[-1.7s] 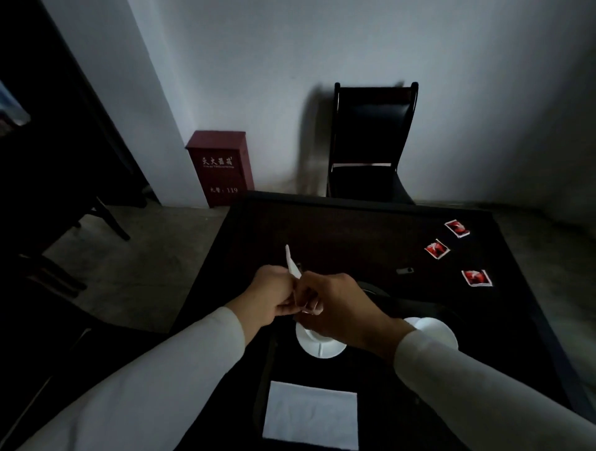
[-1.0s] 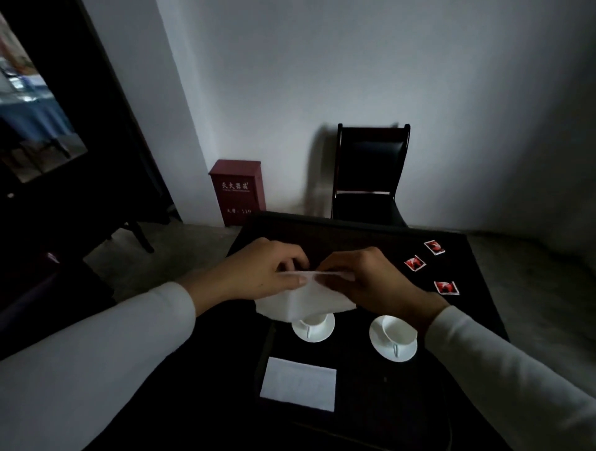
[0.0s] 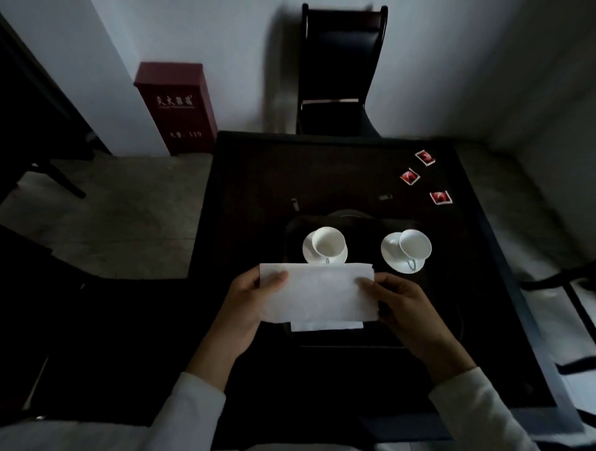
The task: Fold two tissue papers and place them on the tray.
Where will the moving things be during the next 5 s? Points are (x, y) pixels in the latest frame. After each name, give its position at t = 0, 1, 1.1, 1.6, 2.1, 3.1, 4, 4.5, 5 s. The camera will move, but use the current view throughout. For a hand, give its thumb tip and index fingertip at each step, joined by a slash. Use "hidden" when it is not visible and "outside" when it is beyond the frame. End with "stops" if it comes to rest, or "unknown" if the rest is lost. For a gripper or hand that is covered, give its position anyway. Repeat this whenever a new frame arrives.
white tissue paper: (319, 293) (331, 320) (329, 321) (327, 323) (324, 321) (324, 319) (323, 316) (335, 320) (335, 320)
left hand: (287, 273)/(291, 271) (302, 312)/(306, 301) (301, 313)/(305, 301) (299, 322)/(302, 301) (297, 319)/(298, 300) (298, 317)/(300, 306) (314, 331)/(316, 306) (319, 305)/(320, 276) (399, 265)/(393, 239)
right hand: (364, 281)/(355, 284) (369, 303)/(367, 301) (369, 302)/(367, 301) (363, 305)/(363, 303) (359, 302)/(360, 300) (363, 310)/(365, 301) (344, 326)/(349, 295) (359, 302)/(367, 274) (415, 264)/(419, 237)

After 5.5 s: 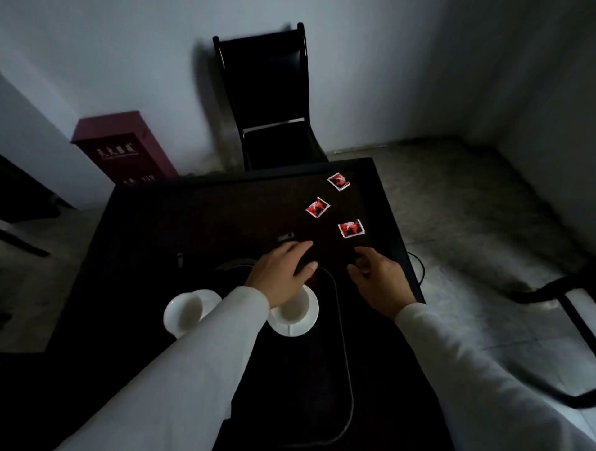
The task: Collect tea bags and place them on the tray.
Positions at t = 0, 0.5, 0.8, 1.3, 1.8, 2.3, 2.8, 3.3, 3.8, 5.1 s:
red tea bag: (351, 229) (351, 229) (351, 229) (342, 225) (302, 224) (296, 219) (296, 219) hidden hidden hidden
red tea bag: (318, 207) (318, 207) (318, 207) (318, 207) (318, 207) (317, 208) (309, 205) (295, 217) (295, 217) (244, 229)
red tea bag: (339, 181) (339, 181) (339, 181) (339, 181) (339, 181) (339, 181) (339, 181) (339, 181) (338, 179) (262, 203)
left hand: (315, 261)/(311, 240) (334, 235)/(331, 222) (335, 231)/(333, 220) (332, 227)/(328, 215) (304, 221)/(305, 220) (294, 214)/(296, 214) (291, 208)/(297, 211) (296, 213)/(300, 213) (296, 214)/(300, 213) (233, 215)/(250, 219)
right hand: (348, 267)/(355, 251) (356, 234)/(363, 229) (347, 229)/(364, 227) (343, 226)/(348, 218) (316, 219)/(319, 210) (315, 212)/(331, 203) (314, 207)/(314, 204) (316, 199)/(321, 196) (338, 180)/(345, 177) (267, 203)/(270, 186)

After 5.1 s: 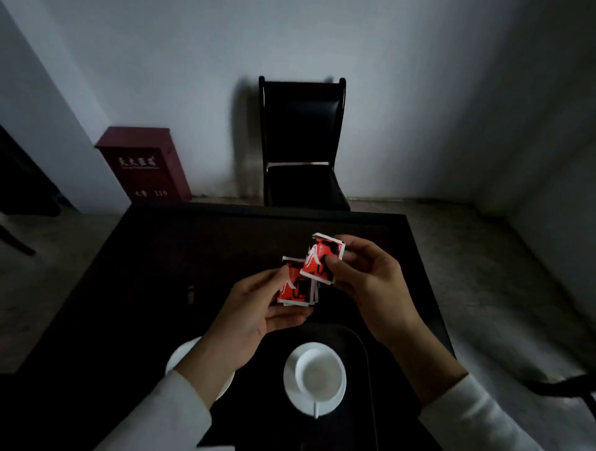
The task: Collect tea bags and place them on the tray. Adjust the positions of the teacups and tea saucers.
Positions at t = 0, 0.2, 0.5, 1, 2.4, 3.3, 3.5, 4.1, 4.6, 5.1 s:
red tea bag: (296, 285) (272, 333) hidden hidden hidden hidden hidden hidden hidden hidden
red tea bag: (322, 259) (289, 307) (241, 366) outside outside outside outside outside outside outside
left hand: (288, 267)/(303, 274) (268, 296)/(287, 301) (223, 344)/(253, 343) outside outside outside outside outside outside (124, 394)/(135, 376)
right hand: (330, 260)/(333, 240) (296, 308)/(312, 275) (250, 382)/(257, 357) outside outside outside outside outside outside (210, 388)/(218, 363)

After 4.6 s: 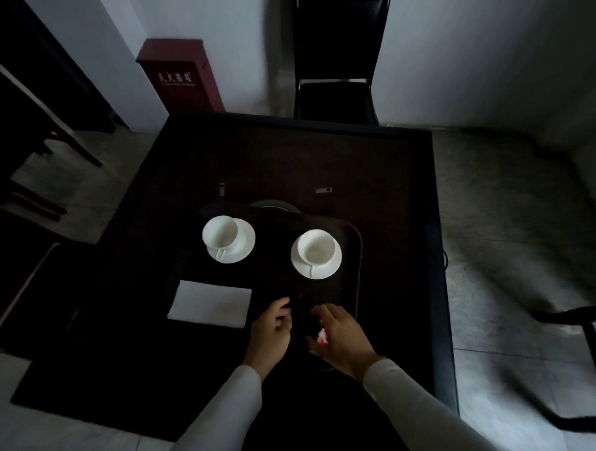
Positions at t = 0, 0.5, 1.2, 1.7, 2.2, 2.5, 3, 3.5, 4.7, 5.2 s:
left hand: (287, 318)/(290, 301) (176, 234)/(182, 226) (181, 231)/(192, 222) (184, 220)/(193, 211) (170, 241)/(177, 234) (198, 254)/(208, 247) (210, 249)/(214, 248) (214, 245)/(219, 243) (205, 236)/(209, 232) (204, 231)/(208, 229)
right hand: (307, 340)/(311, 311) (233, 237)/(239, 224) (219, 242)/(236, 226) (230, 227)/(245, 213) (233, 211)/(233, 207) (223, 206)/(219, 212) (229, 214)/(228, 220) (233, 214)/(230, 221) (243, 226)/(239, 228) (241, 235)/(239, 230)

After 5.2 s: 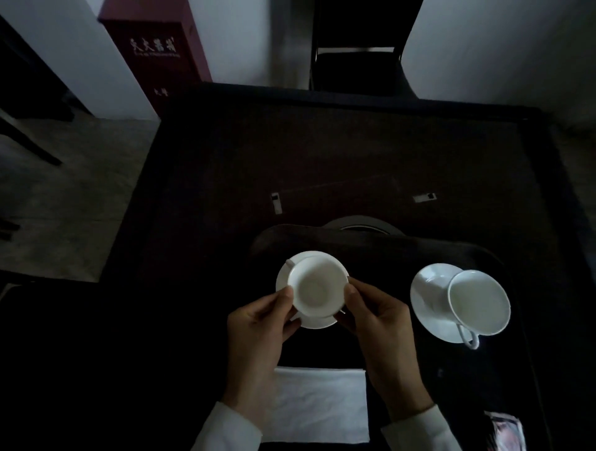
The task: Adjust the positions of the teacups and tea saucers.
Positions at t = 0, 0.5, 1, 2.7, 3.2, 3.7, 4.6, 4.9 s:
white teacup: (478, 303) (478, 303) (478, 303) (478, 303) (478, 303) hidden hidden (464, 287)
left hand: (290, 288)/(299, 287) (290, 281)/(296, 278) (290, 274)/(296, 274) (388, 232)/(391, 224) unknown
right hand: (349, 289)/(342, 278) (347, 292)/(340, 285) (344, 300)/(339, 292) (420, 342)/(412, 332) unknown

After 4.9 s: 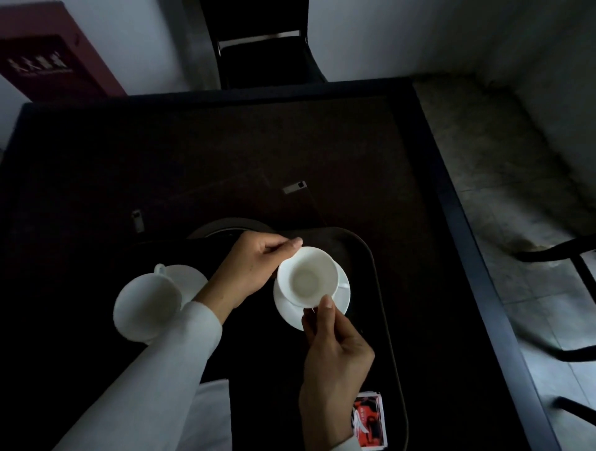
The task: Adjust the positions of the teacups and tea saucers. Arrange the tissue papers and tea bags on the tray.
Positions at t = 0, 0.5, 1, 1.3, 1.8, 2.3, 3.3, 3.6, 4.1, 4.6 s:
white teacup: (308, 277) (312, 285) (314, 292) (317, 294) (313, 289) stops
left hand: (300, 239)/(303, 251) (289, 258)/(297, 250) (281, 281)/(284, 261) (284, 298)/(277, 270) (282, 302)/(275, 275) (262, 314)/(271, 300) outside/(132, 417) outside/(134, 422) outside/(122, 423) outside/(122, 419)
right hand: (326, 300)/(314, 297) (343, 293)/(331, 294) (344, 283)/(337, 287) (344, 274)/(336, 275) (338, 264)/(330, 267) (359, 267)/(341, 275) outside/(130, 400) outside/(172, 386) outside/(184, 392) outside/(207, 391)

